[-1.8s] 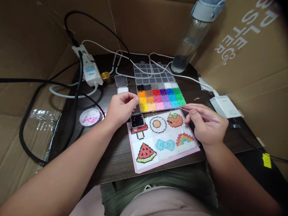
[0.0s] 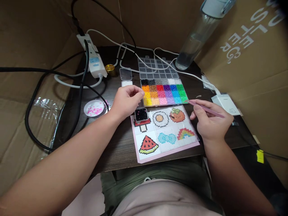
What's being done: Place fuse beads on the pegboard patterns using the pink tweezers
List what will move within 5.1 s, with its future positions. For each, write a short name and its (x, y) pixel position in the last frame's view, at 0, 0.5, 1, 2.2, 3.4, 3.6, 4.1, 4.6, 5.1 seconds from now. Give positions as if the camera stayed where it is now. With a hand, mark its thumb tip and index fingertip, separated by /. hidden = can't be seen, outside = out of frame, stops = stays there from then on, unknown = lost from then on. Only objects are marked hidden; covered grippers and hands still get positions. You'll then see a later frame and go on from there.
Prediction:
pink tweezers: (207, 109) (208, 109) (203, 124) (155, 143) (154, 145) (154, 145) (155, 145) stops
right hand: (194, 105)/(194, 99) (197, 105)/(196, 100) (186, 123)/(189, 114) (165, 153)/(153, 150) (165, 153)/(157, 153) (165, 154)/(158, 154) (166, 153)/(158, 154) (166, 154)/(160, 154) (167, 154)/(161, 155)

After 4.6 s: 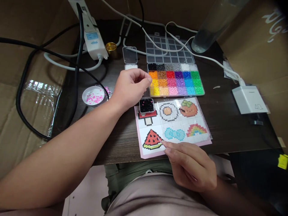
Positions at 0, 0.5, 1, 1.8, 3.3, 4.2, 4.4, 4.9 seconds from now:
pink tweezers: (162, 142) (163, 142) (164, 143) (165, 143) (167, 144) (209, 165) (214, 162) (207, 157)
right hand: (173, 151)/(166, 152) (174, 152)/(168, 153) (174, 152)/(167, 152) (175, 152)/(170, 154) (176, 155)/(172, 156) (196, 157)/(187, 149) (222, 159)/(201, 148) (214, 154)/(192, 142)

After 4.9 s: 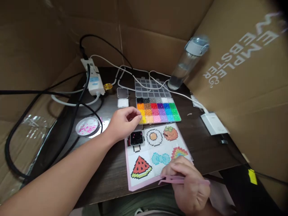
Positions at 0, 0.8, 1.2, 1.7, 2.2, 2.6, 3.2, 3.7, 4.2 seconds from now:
pink tweezers: (184, 181) (173, 185) (170, 185) (170, 186) (174, 165) (168, 162) stops
small clear box of black beads: (136, 137) (140, 142) (140, 145) stops
left hand: (143, 117)/(141, 119) (145, 124)/(143, 124) (147, 126)/(144, 126) (147, 127)/(145, 127) (147, 128)/(146, 128) stops
right hand: (189, 177)/(172, 167) (165, 188)/(157, 177) (158, 181)/(154, 174) (160, 181)/(155, 172) (160, 163)/(158, 156) (158, 159)/(153, 156) (157, 159)/(151, 158) stops

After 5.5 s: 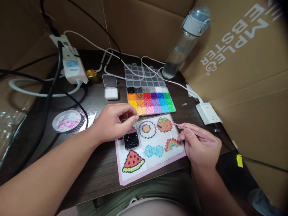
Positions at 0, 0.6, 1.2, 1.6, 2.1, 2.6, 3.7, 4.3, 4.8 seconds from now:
pink tweezers: (194, 132) (184, 132) (183, 131) (183, 131) (182, 131) (179, 131) (181, 131) stops
right hand: (185, 128)/(183, 127) (174, 129)/(172, 128) (173, 129)/(171, 127) (173, 130)/(171, 126) (173, 129)/(171, 125) (170, 129)/(167, 125) (171, 130)/(169, 126) stops

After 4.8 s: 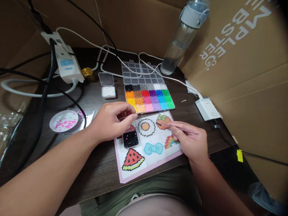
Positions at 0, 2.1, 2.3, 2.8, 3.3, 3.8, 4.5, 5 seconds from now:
pink tweezers: (181, 129) (181, 127) (182, 127) (183, 128) (184, 128) (184, 128) (165, 146) (157, 146)
left hand: (136, 116)/(134, 118) (121, 98)/(108, 116) (122, 101)/(103, 114) (114, 106)/(99, 115) (114, 111)/(97, 116) (115, 111)/(95, 115) (114, 114)/(94, 118) (116, 115)/(96, 118)
right hand: (171, 126)/(168, 125) (171, 124)/(168, 121) (171, 126)/(169, 122) (172, 125)/(171, 121) (172, 126)/(172, 120) (173, 125)/(172, 121) (155, 145)/(151, 141) (148, 145)/(142, 143)

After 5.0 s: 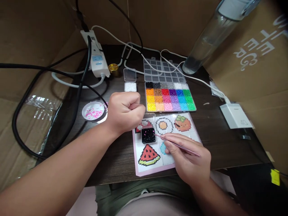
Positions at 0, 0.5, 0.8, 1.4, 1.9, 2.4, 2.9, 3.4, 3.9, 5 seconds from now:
pink tweezers: (178, 145) (177, 145) (177, 145) (180, 145) (200, 148) (212, 136) (206, 135) stops
left hand: (139, 109)/(123, 109) (140, 109)/(124, 109) (147, 107)/(138, 109) (159, 115)/(155, 118) stops
right hand: (167, 143)/(163, 139) (166, 142)/(160, 139) (166, 141)/(161, 139) (168, 141)/(164, 139) (184, 142)/(183, 137) (198, 131)/(196, 127) (194, 130)/(191, 126) stops

